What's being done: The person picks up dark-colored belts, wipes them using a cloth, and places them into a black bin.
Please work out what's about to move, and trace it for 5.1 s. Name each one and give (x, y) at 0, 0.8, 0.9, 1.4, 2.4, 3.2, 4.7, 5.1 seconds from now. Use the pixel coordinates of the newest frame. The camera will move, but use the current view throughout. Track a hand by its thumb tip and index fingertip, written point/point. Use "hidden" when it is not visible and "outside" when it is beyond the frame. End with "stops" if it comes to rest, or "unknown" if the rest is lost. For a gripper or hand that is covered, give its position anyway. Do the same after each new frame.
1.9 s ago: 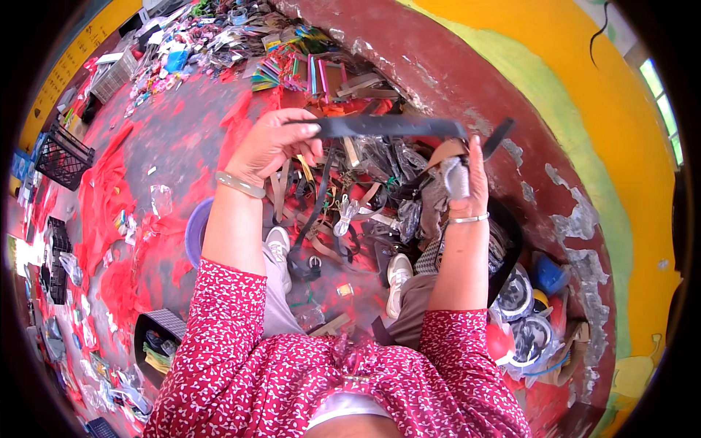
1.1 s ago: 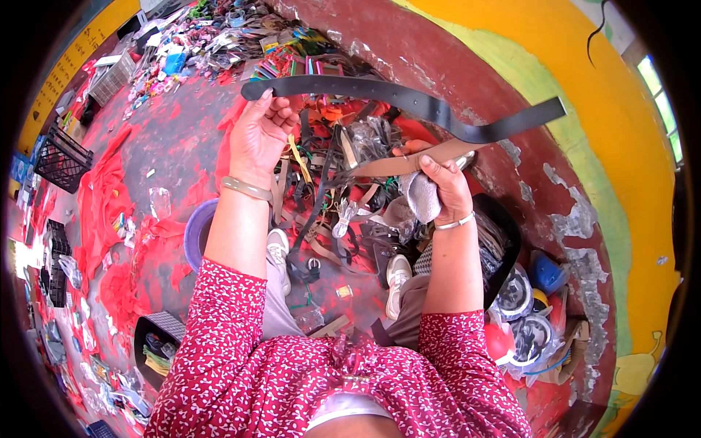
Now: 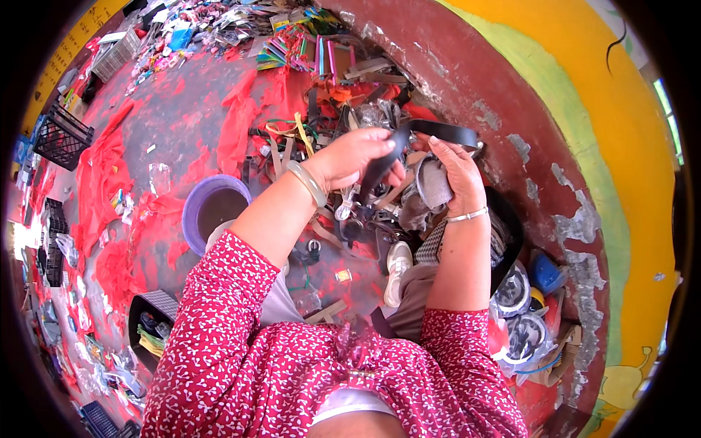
black belt with tan underside and round buckle: (407, 129) (354, 123) (359, 121) (407, 122) (396, 137) (355, 123) (367, 172) (371, 136)
grey wiping cloth: (430, 188) (399, 220) (398, 222) (416, 216) (406, 214) (425, 169) (384, 195) (383, 198)
left hand: (393, 143)/(405, 148) (346, 104)/(357, 100) (350, 102)/(362, 97) (373, 113)/(370, 130) (389, 133)/(400, 138) (365, 129)/(368, 129) (341, 161)/(359, 156) (336, 99)/(327, 77)
right hand: (433, 139)/(424, 137) (376, 183)/(363, 183) (387, 178)/(360, 175) (433, 165)/(397, 160) (401, 164)/(384, 158) (447, 146)/(444, 134) (398, 190)/(387, 178) (395, 172)/(388, 167)

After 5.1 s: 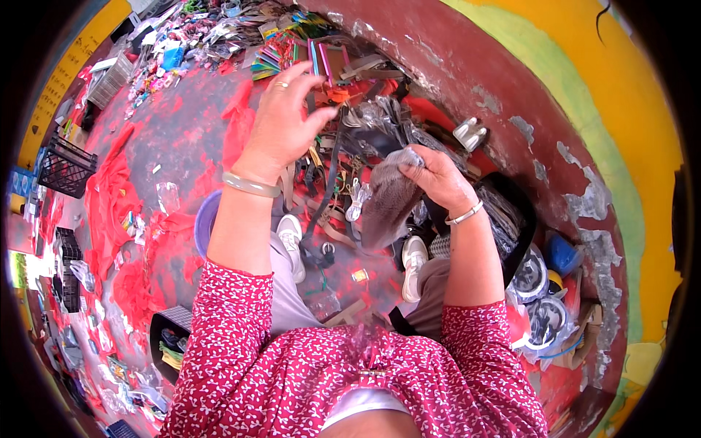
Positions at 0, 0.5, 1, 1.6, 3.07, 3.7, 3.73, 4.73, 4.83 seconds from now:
black belt with tan underside and round buckle: (372, 134) (397, 218) (355, 127) (360, 125) (343, 125) (381, 113) (381, 113) (344, 128) (337, 132)
grey wiping cloth: (391, 195) (369, 168) (360, 178) (360, 183) (358, 198) (382, 174) (381, 175) (363, 195) (361, 202)
left hand: (332, 101)/(320, 80) (371, 108)/(390, 121) (353, 96)/(368, 108) (345, 90)/(364, 95) (306, 76)/(337, 88) (384, 118)/(398, 133) (385, 122)/(400, 135) (317, 79)/(309, 110) (305, 74)/(304, 101)
right hand: (400, 168)/(393, 164) (386, 147)/(369, 140) (367, 167)/(354, 163) (367, 154)/(359, 153) (367, 175)/(353, 171) (396, 150)/(382, 142) (395, 151)/(381, 143) (360, 190)/(350, 186) (362, 199)/(352, 195)

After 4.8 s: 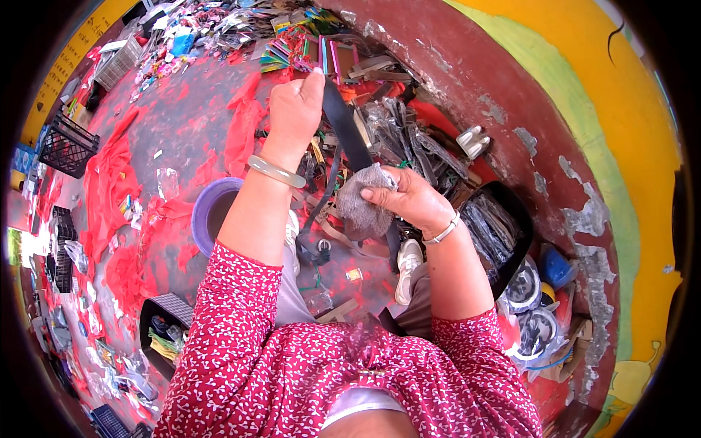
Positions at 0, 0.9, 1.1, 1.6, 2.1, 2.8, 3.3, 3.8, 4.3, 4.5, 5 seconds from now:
black belt with tan underside and round buckle: (346, 129) (376, 123) (368, 120) (324, 124) (331, 128) (413, 224) (398, 224) (325, 125) (329, 131) (367, 115) (388, 114)
grey wiping cloth: (365, 200) (371, 178) (367, 181) (363, 206) (388, 224) (406, 166) (372, 177) (362, 202) (379, 208) (408, 196) (411, 192)
left hand: (319, 68)/(316, 96) (371, 97)/(395, 118) (354, 81)/(380, 98) (272, 57)/(293, 61) (261, 68)/(287, 68) (393, 103)/(418, 147) (382, 102)/(396, 114) (295, 67)/(306, 70) (282, 71)/(306, 77) (321, 81)/(334, 103) (384, 146)/(405, 125)
right hand: (366, 198)/(355, 193) (377, 150)/(367, 149) (369, 157)/(358, 154) (359, 197)/(349, 193) (385, 213)/(379, 213) (423, 140)/(414, 132) (378, 146)/(369, 146) (357, 184)/(351, 189) (377, 194)/(370, 195) (411, 170)/(401, 173) (415, 160)/(401, 163)

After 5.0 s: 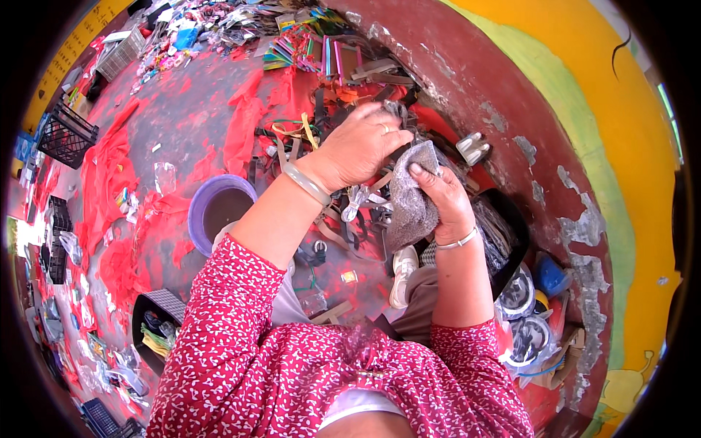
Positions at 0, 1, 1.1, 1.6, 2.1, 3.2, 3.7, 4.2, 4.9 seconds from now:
black belt with tan underside and round buckle: (392, 118) (370, 107) (394, 113) (434, 126) (468, 112) (422, 118) (465, 119) (426, 109) (372, 87)
grey wiping cloth: (412, 197) (427, 125) (426, 117) (438, 150) (433, 145) (478, 141) (441, 137) (412, 143) (387, 133)
left hand: (386, 150)/(408, 130) (365, 91)/(392, 100) (388, 109)/(407, 116) (416, 154)/(417, 162) (409, 149)/(415, 150) (406, 139)/(406, 155) (412, 154)/(408, 166) (396, 99)/(397, 98) (371, 81)/(384, 70)
right hand: (417, 166)/(403, 168) (492, 131)/(462, 108) (465, 124)/(449, 106) (462, 128)/(464, 114) (448, 128)/(447, 121) (519, 144)/(494, 115) (459, 128)/(446, 113) (423, 130)/(420, 116) (367, 150)/(363, 140)

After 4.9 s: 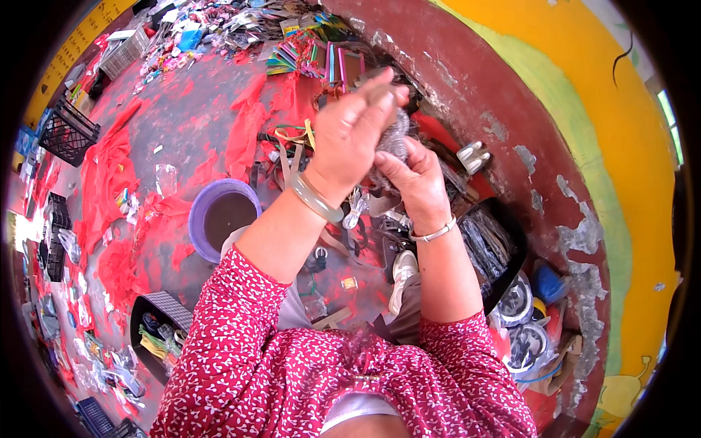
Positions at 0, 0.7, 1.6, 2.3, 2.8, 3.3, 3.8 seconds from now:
black belt with tan underside and round buckle: (379, 99) (374, 90) (307, 109) (371, 98) (350, 120) (336, 125) (376, 114)
grey wiping cloth: (392, 145) (387, 177) (388, 190) (384, 181) (378, 198) (400, 212) (380, 188)
left hand: (379, 94)/(391, 83) (278, 56)/(307, 57) (250, 43)/(273, 52) (381, 105)/(402, 123) (332, 74)/(345, 85) (276, 62)/(299, 64) (375, 107)/(392, 116)
right hand: (373, 161)/(369, 151) (391, 159)/(385, 169) (380, 196)/(382, 194) (390, 149)/(380, 153) (371, 182)/(370, 186) (392, 208)/(393, 211) (389, 157)/(379, 164)

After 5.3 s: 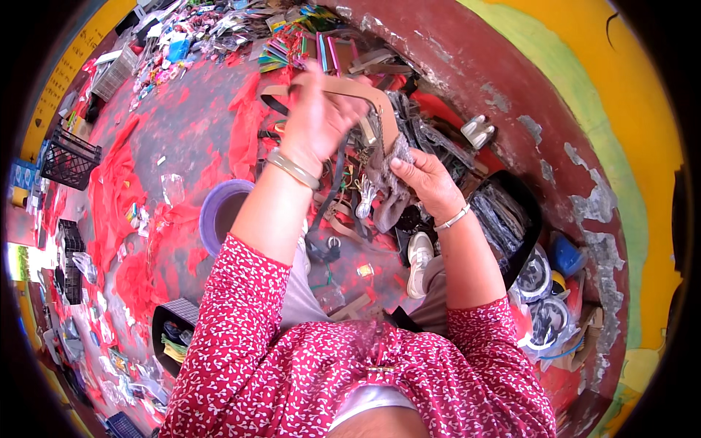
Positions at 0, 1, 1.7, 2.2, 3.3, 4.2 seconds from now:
black belt with tan underside and round buckle: (372, 99) (333, 111) (367, 111) (386, 119) (346, 110) (367, 109)
grey wiping cloth: (389, 181) (467, 139) (390, 148) (396, 158) (390, 159) (415, 127)
left hand: (318, 66)/(348, 79) (294, 73)/(314, 75) (351, 83)/(371, 87) (371, 98)/(392, 102) (309, 77)/(337, 73) (394, 118)/(404, 122)
right hand: (392, 161)/(382, 165) (511, 128)/(487, 105) (387, 146)/(384, 143) (398, 140)/(398, 136) (384, 148)/(383, 129) (417, 132)/(421, 123)

